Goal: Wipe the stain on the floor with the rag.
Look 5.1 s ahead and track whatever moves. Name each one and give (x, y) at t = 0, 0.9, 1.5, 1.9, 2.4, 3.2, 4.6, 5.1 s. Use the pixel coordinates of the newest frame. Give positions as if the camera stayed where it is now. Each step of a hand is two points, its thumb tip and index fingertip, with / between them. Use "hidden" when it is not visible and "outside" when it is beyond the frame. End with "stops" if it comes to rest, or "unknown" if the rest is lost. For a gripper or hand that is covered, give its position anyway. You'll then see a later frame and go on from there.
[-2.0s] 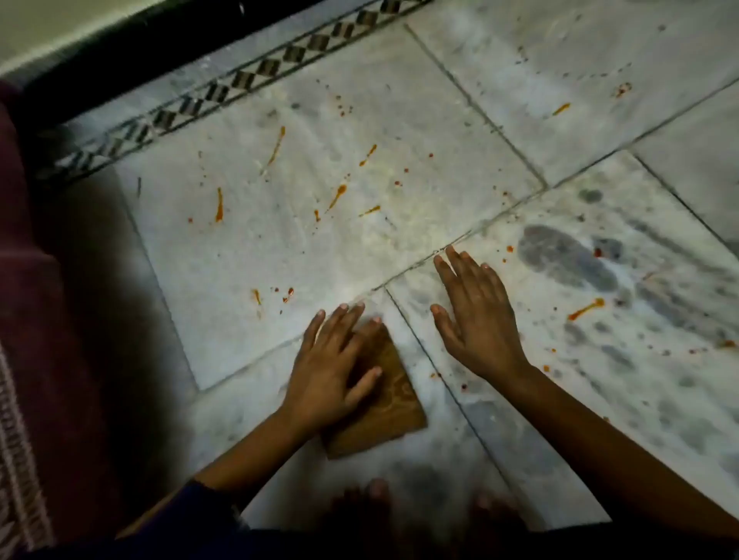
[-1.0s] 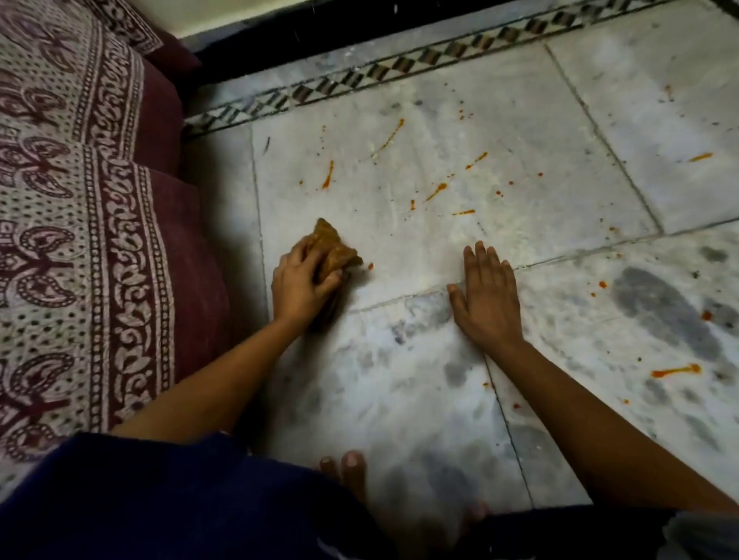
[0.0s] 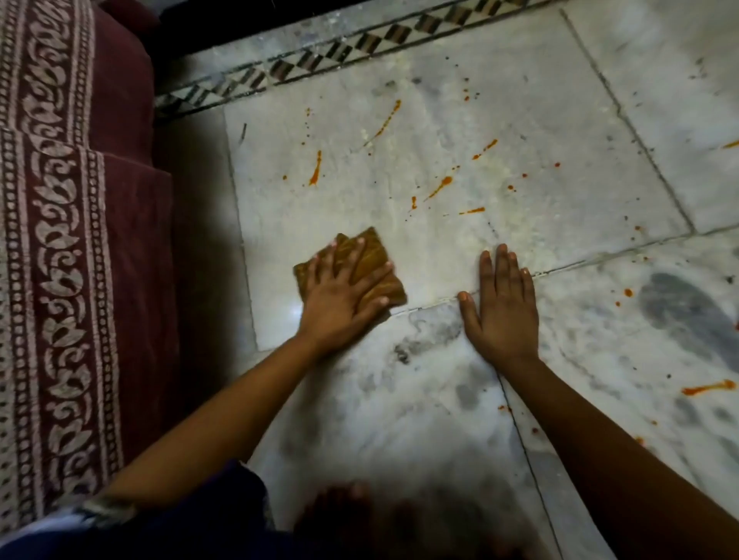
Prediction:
brown patterned rag: (351, 275) (333, 210) (302, 167) (274, 194) (248, 198) (316, 96) (347, 98) (385, 77)
left hand: (386, 296)/(389, 259) (371, 226)/(371, 195) (338, 169)/(326, 150) (302, 208)/(288, 171) (282, 208)/(257, 184) (348, 102)/(329, 88) (374, 104)/(360, 93) (409, 84)/(391, 68)
right hand: (463, 289)/(489, 252) (469, 272)/(509, 238) (476, 256)/(524, 226) (476, 244)/(520, 217) (476, 240)/(523, 211) (475, 241)/(521, 213) (476, 241)/(520, 214) (476, 243)/(517, 218)

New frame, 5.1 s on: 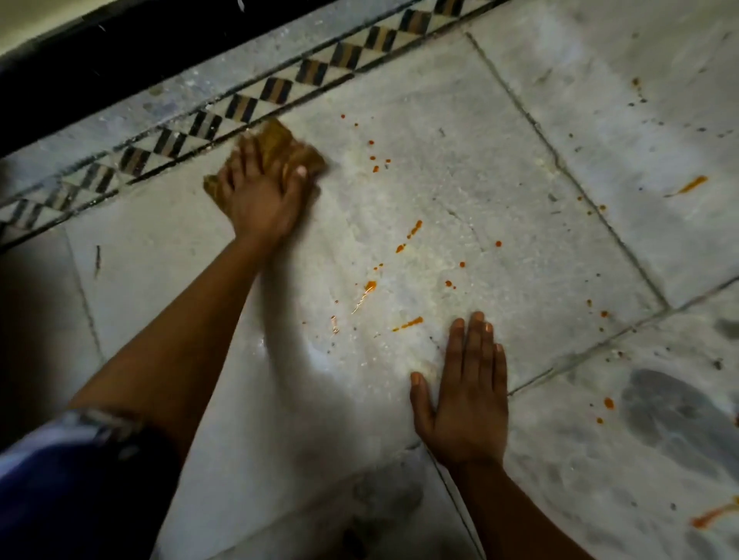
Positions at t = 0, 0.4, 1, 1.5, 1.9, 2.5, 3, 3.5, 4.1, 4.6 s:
brown patterned rag: (266, 165) (362, 180) (348, 159) (386, 206) (369, 211) (324, 267) (290, 255) (341, 287) (361, 255) (395, 251)
left hand: (299, 168)/(275, 144) (397, 201)/(395, 173) (374, 183)/(376, 150) (412, 240)/(421, 202) (410, 239)/(401, 199) (375, 259)/(361, 232) (335, 272)/(316, 234) (385, 315)/(372, 268) (407, 284)/(396, 243) (440, 275)/(435, 231)
right hand: (420, 368)/(464, 321) (421, 369)/(462, 323) (419, 371)/(460, 323) (420, 370)/(461, 322) (420, 374)/(459, 325) (449, 394)/(497, 339) (454, 388)/(501, 336) (463, 387)/(502, 337) (465, 388)/(505, 338) (501, 341)/(552, 304)

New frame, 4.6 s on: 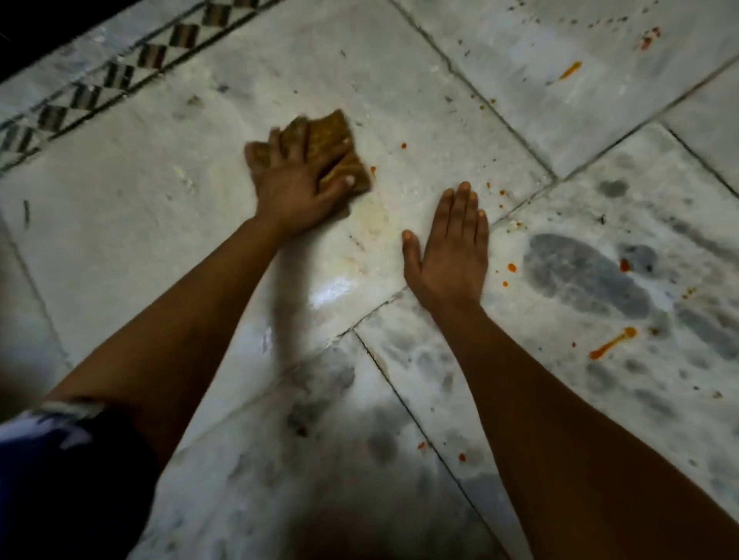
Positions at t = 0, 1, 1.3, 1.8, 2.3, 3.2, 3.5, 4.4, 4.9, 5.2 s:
brown patterned rag: (308, 163) (354, 73) (417, 88) (446, 79) (485, 112) (476, 183) (468, 125) (349, 203) (284, 230) (319, 187)
left hand: (351, 178)/(346, 143) (388, 95)/(384, 62) (442, 117)/(451, 86) (475, 104)/(480, 73) (509, 147)/(522, 113) (506, 223)/(515, 182) (510, 155)/(498, 122) (386, 226)/(380, 180) (330, 266)/(318, 208) (367, 223)/(357, 175)
right hand: (412, 228)/(456, 191) (425, 221)/(464, 182) (425, 220)/(463, 183) (424, 222)/(462, 185) (430, 226)/(467, 191) (516, 262)/(555, 220) (524, 264)/(559, 219) (477, 264)/(509, 212) (454, 272)/(488, 220) (455, 276)/(487, 220)

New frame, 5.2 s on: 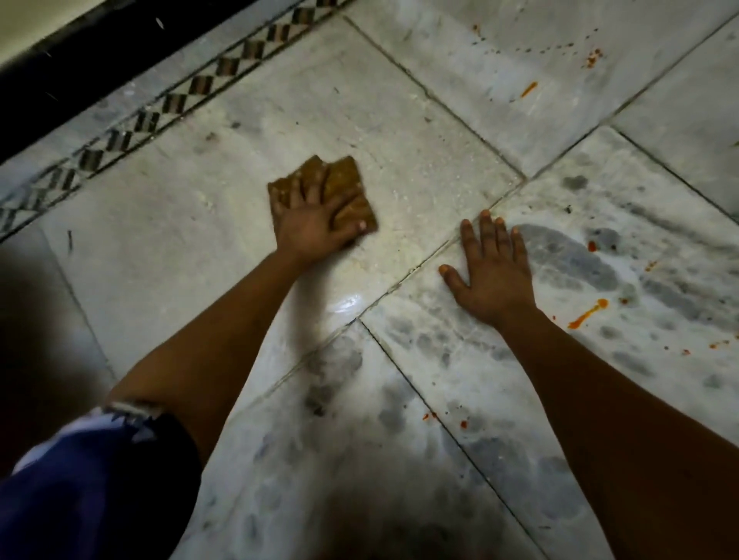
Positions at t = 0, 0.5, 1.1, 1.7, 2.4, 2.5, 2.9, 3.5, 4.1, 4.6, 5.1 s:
brown patterned rag: (322, 200) (334, 248) (441, 118) (445, 55) (459, 18) (464, 36) (482, 30) (453, 9) outside (430, 10) outside
left hand: (364, 227)/(354, 189) (349, 233)/(342, 214) (478, 80)/(469, 63) (459, 45)/(450, 30) (496, 28)/(493, 9) (494, 53)/(499, 32) (510, 48)/(514, 19) (477, 22)/outside outside (460, 8)/outside outside
right hand: (444, 266)/(468, 217) (481, 231)/(512, 187) (607, 169)/(649, 127) (543, 135)/(585, 105) (542, 99)/(597, 84) (544, 101)/(599, 88) stops

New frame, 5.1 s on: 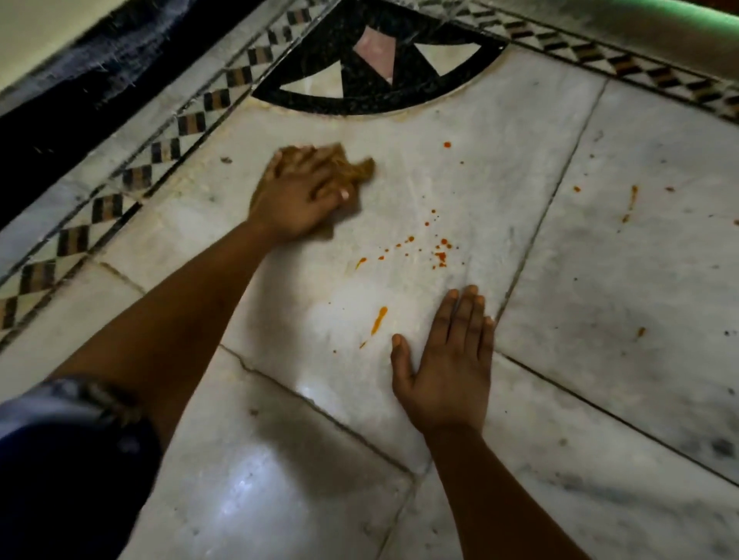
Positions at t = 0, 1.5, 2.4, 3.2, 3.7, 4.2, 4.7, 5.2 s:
brown patterned rag: (313, 188) (360, 320) (416, 204) (424, 235) (420, 279) (441, 130) (466, 110) (465, 144)
left hand: (348, 190)/(344, 158) (400, 325)/(391, 272) (458, 196)/(446, 171) (474, 243)/(462, 204) (466, 293)/(454, 250) (488, 132)/(470, 106) (514, 116)/(496, 85) (520, 154)/(507, 124)
right hand: (403, 330)/(462, 294) (479, 308)/(522, 257) (485, 303)/(527, 256) (495, 301)/(527, 255) (496, 299)/(525, 257) (492, 301)/(523, 262) (499, 297)/(530, 260) (492, 302)/(521, 264)

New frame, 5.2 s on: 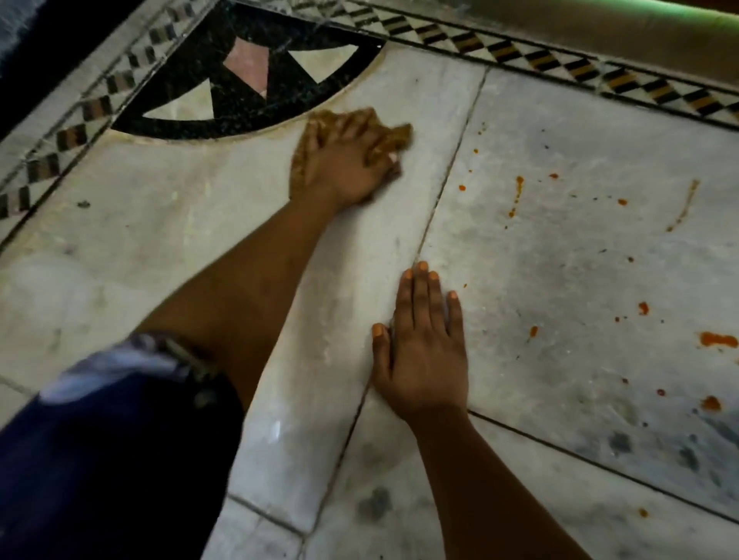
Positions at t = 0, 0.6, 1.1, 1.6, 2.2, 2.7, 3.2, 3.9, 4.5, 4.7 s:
brown patterned rag: (345, 155) (308, 247) (196, 254) (215, 464) hidden outside outside hidden hidden outside
left hand: (398, 159)/(388, 128) (360, 256)/(353, 213) (260, 258)/(239, 210) (252, 438)/(253, 401) unknown
right hand: (381, 323)/(411, 276) (381, 325)/(410, 272) (381, 326)/(411, 268) (399, 409)/(428, 342) unknown

